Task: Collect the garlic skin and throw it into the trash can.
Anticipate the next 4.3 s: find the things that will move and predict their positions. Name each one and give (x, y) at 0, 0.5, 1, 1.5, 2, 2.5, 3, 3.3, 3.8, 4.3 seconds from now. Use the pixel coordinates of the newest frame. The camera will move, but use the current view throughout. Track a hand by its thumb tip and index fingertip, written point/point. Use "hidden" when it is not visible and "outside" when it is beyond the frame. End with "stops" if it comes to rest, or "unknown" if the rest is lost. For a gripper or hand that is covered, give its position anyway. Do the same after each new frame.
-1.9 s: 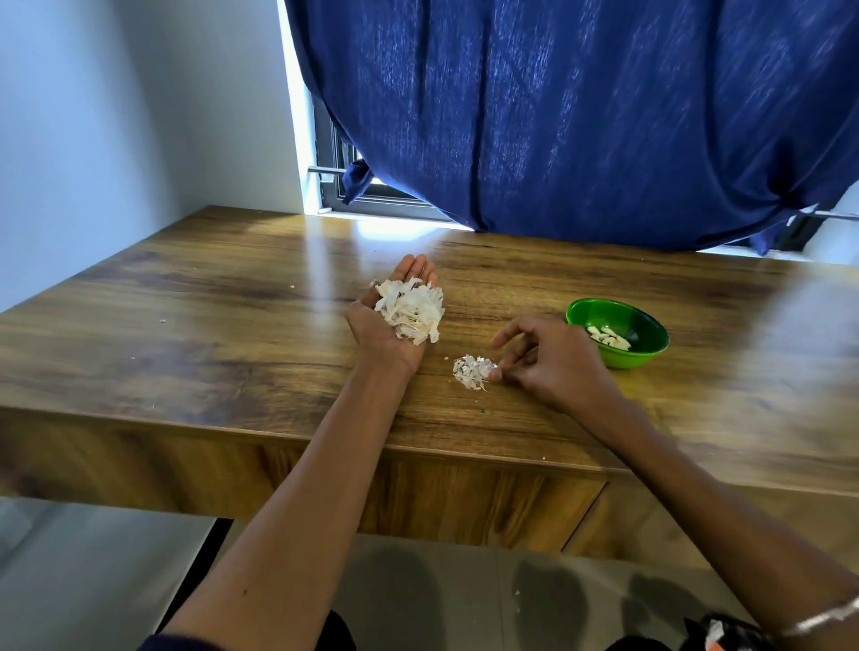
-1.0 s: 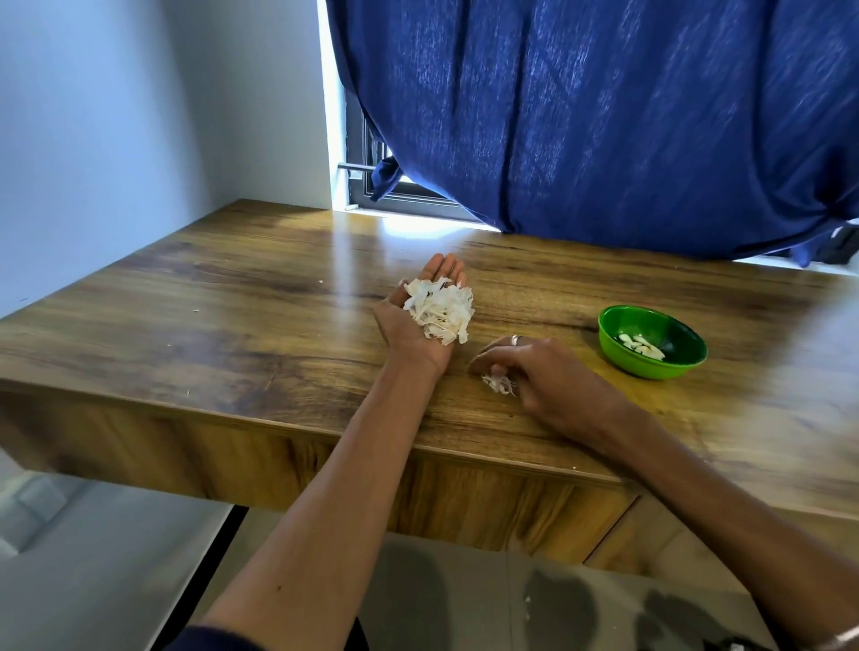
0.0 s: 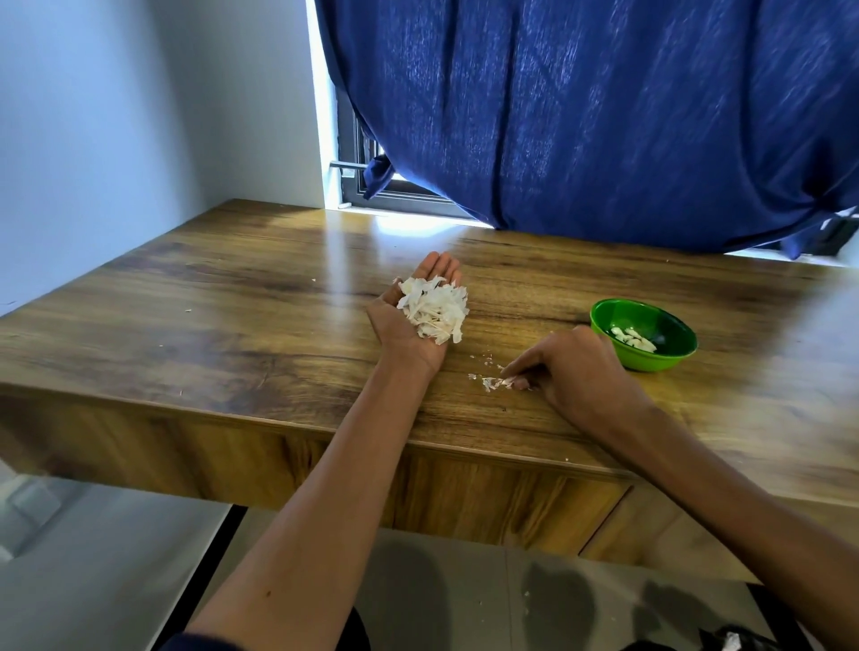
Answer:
handful of garlic skins: (435, 307) (441, 311) (438, 310) (439, 306) (442, 306) (443, 301) (391, 262) (381, 265) (388, 264) (396, 273)
small garlic skin scraps: (502, 383) (511, 325) (496, 371) (496, 371) (496, 371) (496, 371) (496, 371) (496, 371) (477, 368) (518, 352)
left hand: (413, 281)/(447, 256) (416, 286)/(450, 260) (413, 290)/(435, 268) (412, 294)/(435, 267) (415, 289)/(445, 257) (416, 286)/(454, 250) (364, 250)/(402, 219) (350, 252)/(394, 216) (357, 252)/(399, 222) (368, 262)/(407, 230)
right hand: (516, 370)/(497, 365) (516, 317)/(517, 302) (436, 277)/(419, 272) (431, 275)/(419, 266) (437, 267)/(428, 253) (468, 244)/(462, 230) (416, 322)/(406, 327) (372, 357)/(369, 358) (434, 364)/(415, 342) (491, 364)/(482, 338)

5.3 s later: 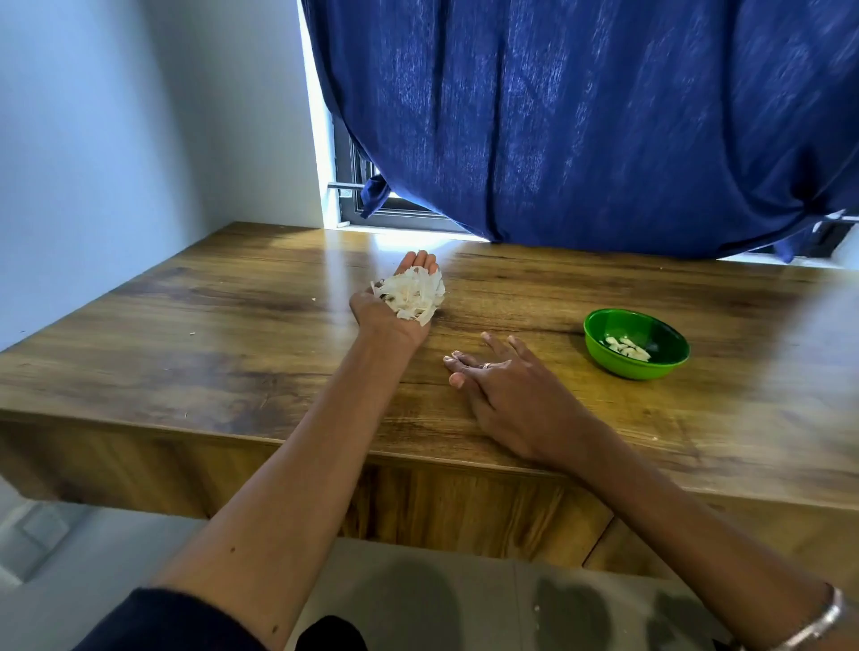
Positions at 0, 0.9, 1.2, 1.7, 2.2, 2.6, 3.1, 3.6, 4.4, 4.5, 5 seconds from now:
handful of garlic skins: (411, 294) (437, 311) (439, 313) (440, 314) (441, 316) (444, 317) (446, 322) (447, 318) (448, 319) (448, 319) (442, 313)
left hand: (384, 284)/(421, 252) (410, 301)/(450, 272) (418, 297)/(452, 269) (419, 297)/(453, 269) (423, 298)/(459, 271) (420, 300)/(456, 273) (418, 308)/(440, 287) (417, 310)/(443, 283) (421, 304)/(451, 277) (421, 305)/(454, 279) (415, 302)/(453, 270)
right hand: (457, 372)/(442, 353) (532, 364)/(503, 345) (511, 367)/(472, 347) (522, 371)/(502, 359) (508, 388)/(494, 382) (499, 349)/(497, 342) (440, 294)/(426, 292) (450, 288)/(423, 288) (449, 293)/(419, 270) (443, 298)/(422, 260) (509, 263)/(478, 252)

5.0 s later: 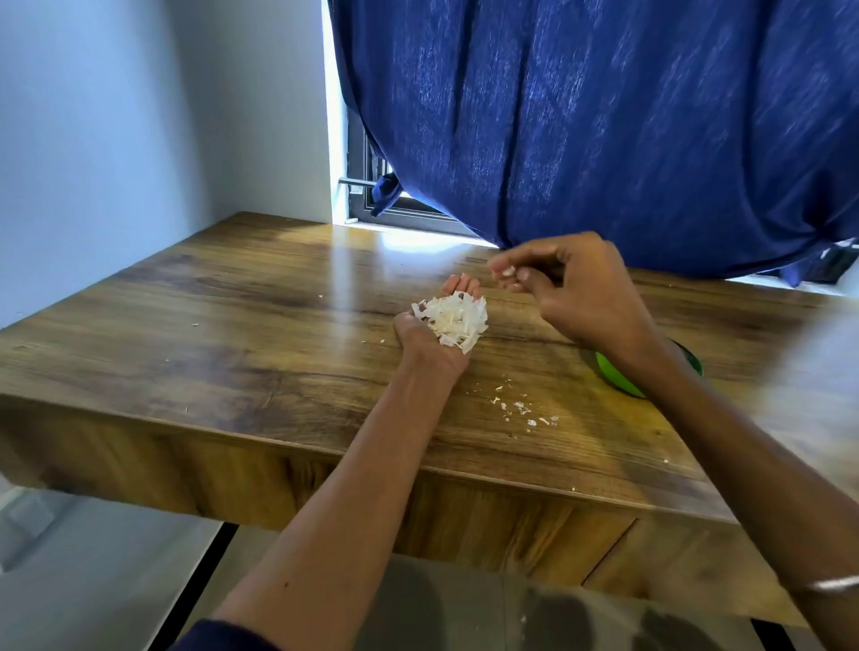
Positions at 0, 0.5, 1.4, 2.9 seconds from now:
handful of garlic skins: (452, 319) (440, 312) (461, 321) (480, 328)
small garlic skin scraps: (522, 409) (529, 418) hidden (577, 367)
left hand: (426, 306)/(467, 277) (408, 301)/(453, 271) (433, 310)/(474, 281) (449, 321)/(492, 292)
right hand: (528, 274)/(497, 261) (543, 419)/(491, 391) (534, 439)/(499, 398) (565, 352)/(565, 350)

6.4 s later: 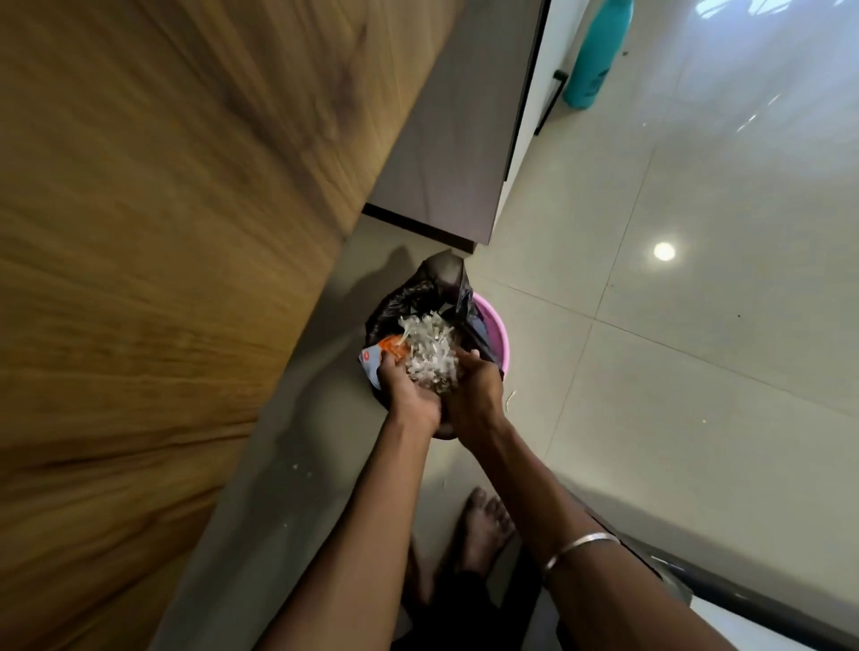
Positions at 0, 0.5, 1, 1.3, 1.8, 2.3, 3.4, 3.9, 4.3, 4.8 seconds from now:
right hand: (455, 355)/(434, 348) (449, 368)/(441, 363) (452, 360)/(446, 361) (446, 359)/(434, 349) (435, 368)/(438, 333) (526, 382)/(517, 288) unknown

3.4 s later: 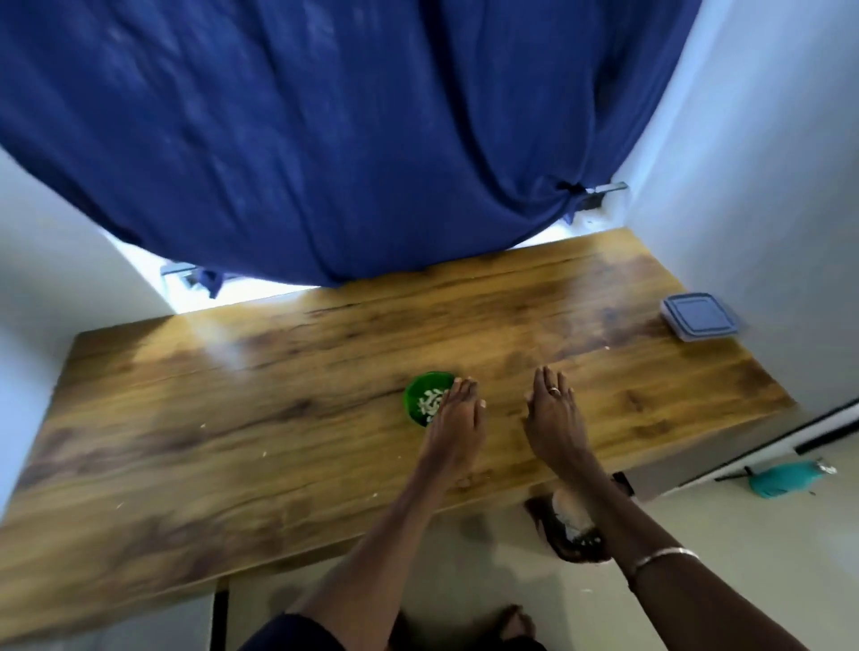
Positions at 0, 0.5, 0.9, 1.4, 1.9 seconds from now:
green bowl of garlic cloves: (431, 399) (431, 399) (431, 399) (436, 401) (411, 408)
left hand: (478, 397)/(470, 375) (369, 413)/(353, 389) (383, 406)/(368, 382) (400, 414)/(410, 429) (372, 421)/(380, 431)
right hand: (532, 398)/(545, 368) (441, 397)/(439, 353) (460, 385)/(461, 352) (471, 396)/(470, 399) (446, 400)/(443, 400)

